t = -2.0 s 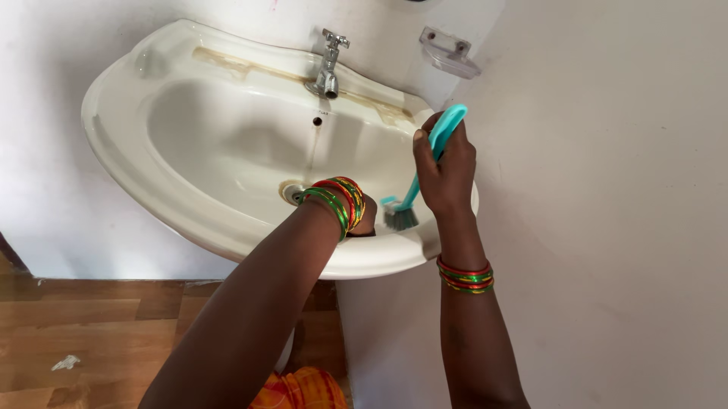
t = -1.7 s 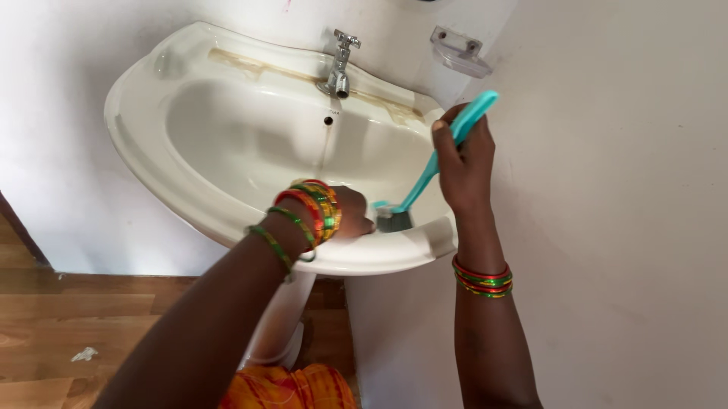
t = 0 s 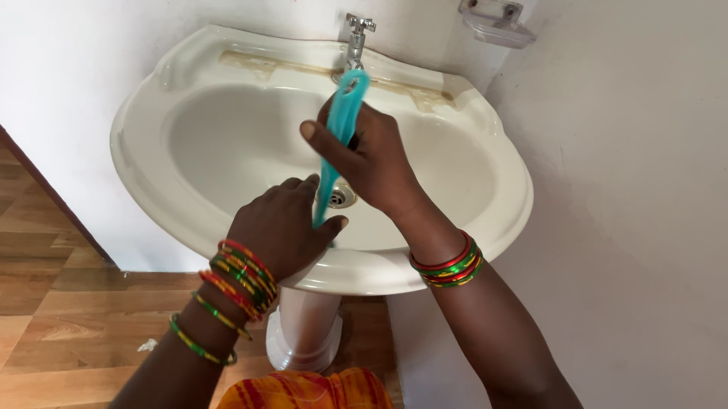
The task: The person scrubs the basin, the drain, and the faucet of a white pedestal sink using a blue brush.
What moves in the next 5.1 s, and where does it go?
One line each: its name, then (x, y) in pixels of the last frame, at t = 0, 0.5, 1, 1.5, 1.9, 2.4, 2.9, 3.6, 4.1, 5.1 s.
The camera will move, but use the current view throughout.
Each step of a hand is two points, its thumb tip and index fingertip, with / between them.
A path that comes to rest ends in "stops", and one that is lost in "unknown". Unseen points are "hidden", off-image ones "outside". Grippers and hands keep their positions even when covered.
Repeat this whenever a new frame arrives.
blue scrub brush: (334, 153) (322, 165) (324, 168) (328, 194) (292, 201) (288, 197) (275, 186) (283, 187) (322, 206) (308, 71)
left hand: (342, 226)/(320, 193) (322, 201)/(310, 193) (306, 193)/(299, 189) (303, 203)/(312, 199) (315, 209)/(294, 207) (314, 198)/(297, 187) (296, 198)/(266, 181) (266, 196)/(242, 179) (237, 190)/(235, 185) (232, 168)/(229, 165)
right hand: (306, 132)/(329, 143) (296, 150)/(315, 161) (333, 139)/(340, 137) (378, 189)/(367, 175) (362, 231)/(342, 203) (338, 223)/(324, 194) (339, 211)/(315, 196) (332, 205)/(313, 199) (329, 213)/(342, 216) (356, 93)/(329, 73)

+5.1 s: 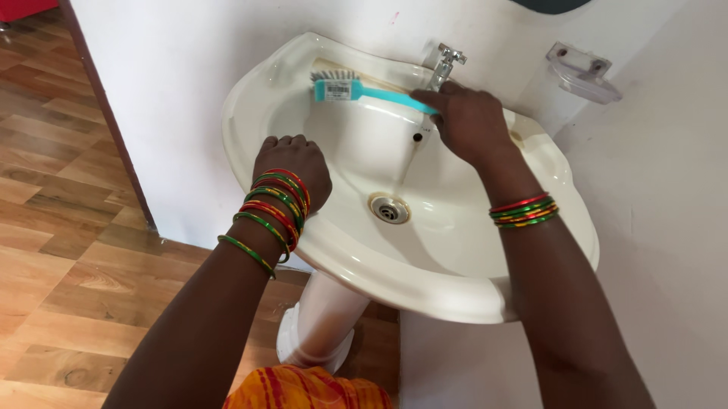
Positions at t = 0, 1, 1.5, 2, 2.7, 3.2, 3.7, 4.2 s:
blue scrub brush: (392, 97) (405, 143) (437, 165) (463, 178) (462, 151) (490, 162) (424, 134) (409, 153)
left hand: (309, 173)/(304, 170) (374, 224)/(369, 209) (375, 240)/(366, 217) (375, 238)/(367, 217) (381, 238)/(369, 218) (380, 238)/(366, 226) stops
right hand: (432, 124)/(412, 102) (445, 149)/(425, 138) (469, 155)/(449, 154) (505, 178)/(479, 166) (520, 164)/(489, 154) (523, 191)/(513, 167) (457, 161)/(458, 140) (444, 168)/(440, 150)

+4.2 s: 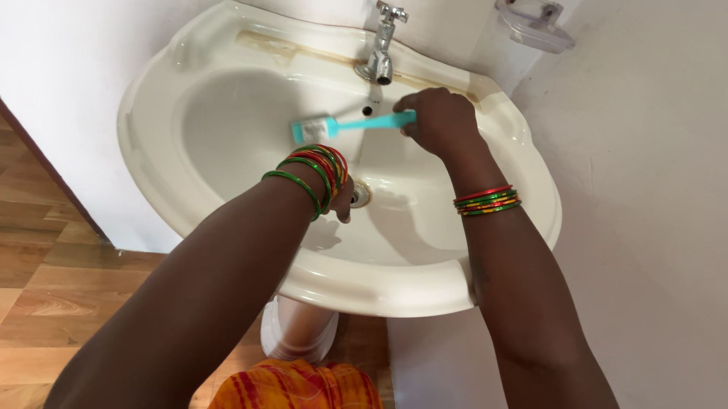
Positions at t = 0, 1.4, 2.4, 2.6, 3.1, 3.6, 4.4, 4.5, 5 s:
blue scrub brush: (366, 123) (321, 150) (311, 154) (311, 146) (302, 144) (300, 175) (292, 195) (278, 186) (275, 136)
left hand: (343, 224)/(326, 210) (237, 102)/(227, 95) (253, 49)/(226, 89) (256, 55)/(230, 99) (256, 67)/(226, 103) (240, 138)/(215, 123) (255, 192)/(242, 144) (252, 196)/(243, 142) (260, 170)/(241, 158)
right hand: (406, 135)/(400, 116) (360, 156)/(359, 152) (349, 143)/(367, 158) (345, 137)/(361, 153) (350, 134)/(372, 159) (324, 164)/(337, 177) (333, 210)/(303, 189) (335, 208)/(290, 186) (300, 120)/(292, 117)

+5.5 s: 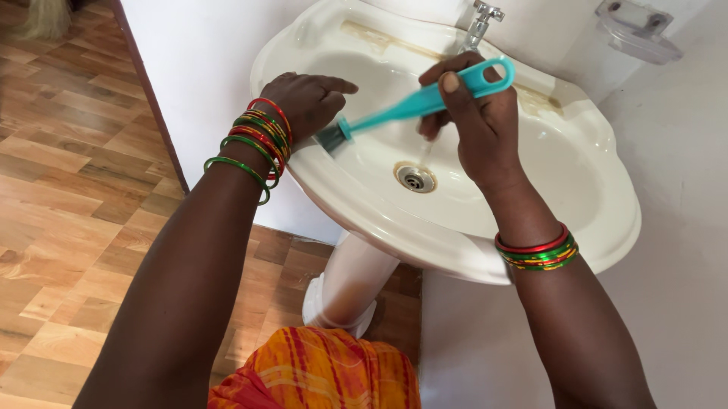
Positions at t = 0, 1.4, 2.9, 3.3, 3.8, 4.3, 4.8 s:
blue scrub brush: (409, 108) (466, 169) (523, 173) (537, 188) (532, 187) (537, 186) (550, 193)
left hand: (332, 97)/(349, 94) (388, 161)/(379, 168) (382, 161)/(375, 162) (378, 160)/(373, 162) (386, 182)/(381, 181) (469, 229)/(441, 222) (466, 234)/(441, 221)
right hand: (449, 76)/(433, 84) (507, 140)/(474, 152) (611, 141)/(538, 149) (618, 163)/(540, 165) (636, 158)/(554, 157) (636, 146)/(559, 152) (659, 160)/(578, 167)

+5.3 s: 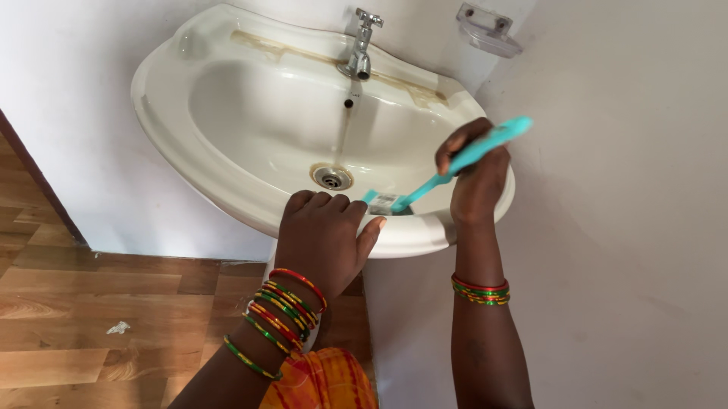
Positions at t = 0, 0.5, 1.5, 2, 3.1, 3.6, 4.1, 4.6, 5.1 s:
blue scrub brush: (448, 172) (480, 176) (483, 191) (488, 200) (541, 203) (617, 229) (617, 240) (580, 217) (541, 167)
left hand: (380, 220)/(355, 222) (442, 240)/(409, 225) (448, 236)/(424, 189) (471, 208)/(452, 212) (475, 231)/(436, 167) (478, 235)/(440, 164) (483, 234)/(440, 230) (480, 232)/(439, 229) (477, 230)/(441, 209)
right hand: (510, 133)/(458, 151) (554, 146)/(498, 154) (545, 163)/(497, 176) (506, 214)/(511, 176) (580, 198)/(584, 188) (670, 222)/(669, 222) (647, 230)/(666, 232) (582, 200)/(591, 211) (532, 154)/(545, 166)

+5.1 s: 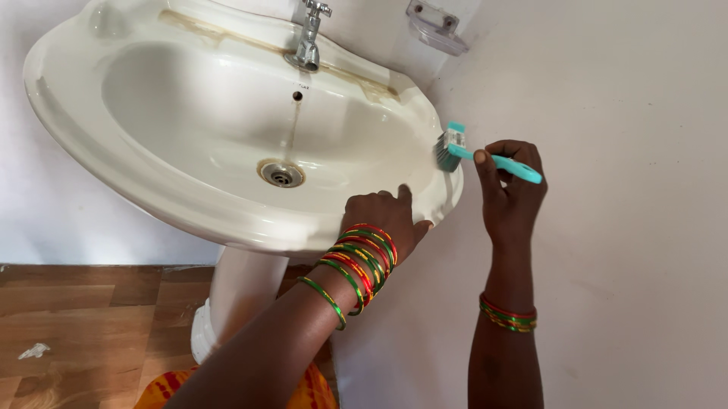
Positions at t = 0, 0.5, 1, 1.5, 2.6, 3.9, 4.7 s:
blue scrub brush: (487, 159) (476, 141) (489, 133) (473, 112) (489, 123) (453, 86) (466, 63)
left hand: (428, 223)/(393, 204) (433, 219)/(428, 185) (462, 196)/(436, 167) (456, 175)/(433, 146) (433, 168)/(429, 152) stops
right hand: (479, 146)/(491, 158) (463, 131)/(476, 135) (480, 122)/(492, 130) (466, 104)/(474, 108) (497, 112)/(497, 119) (459, 73)/(459, 78) (464, 29)/(471, 41)

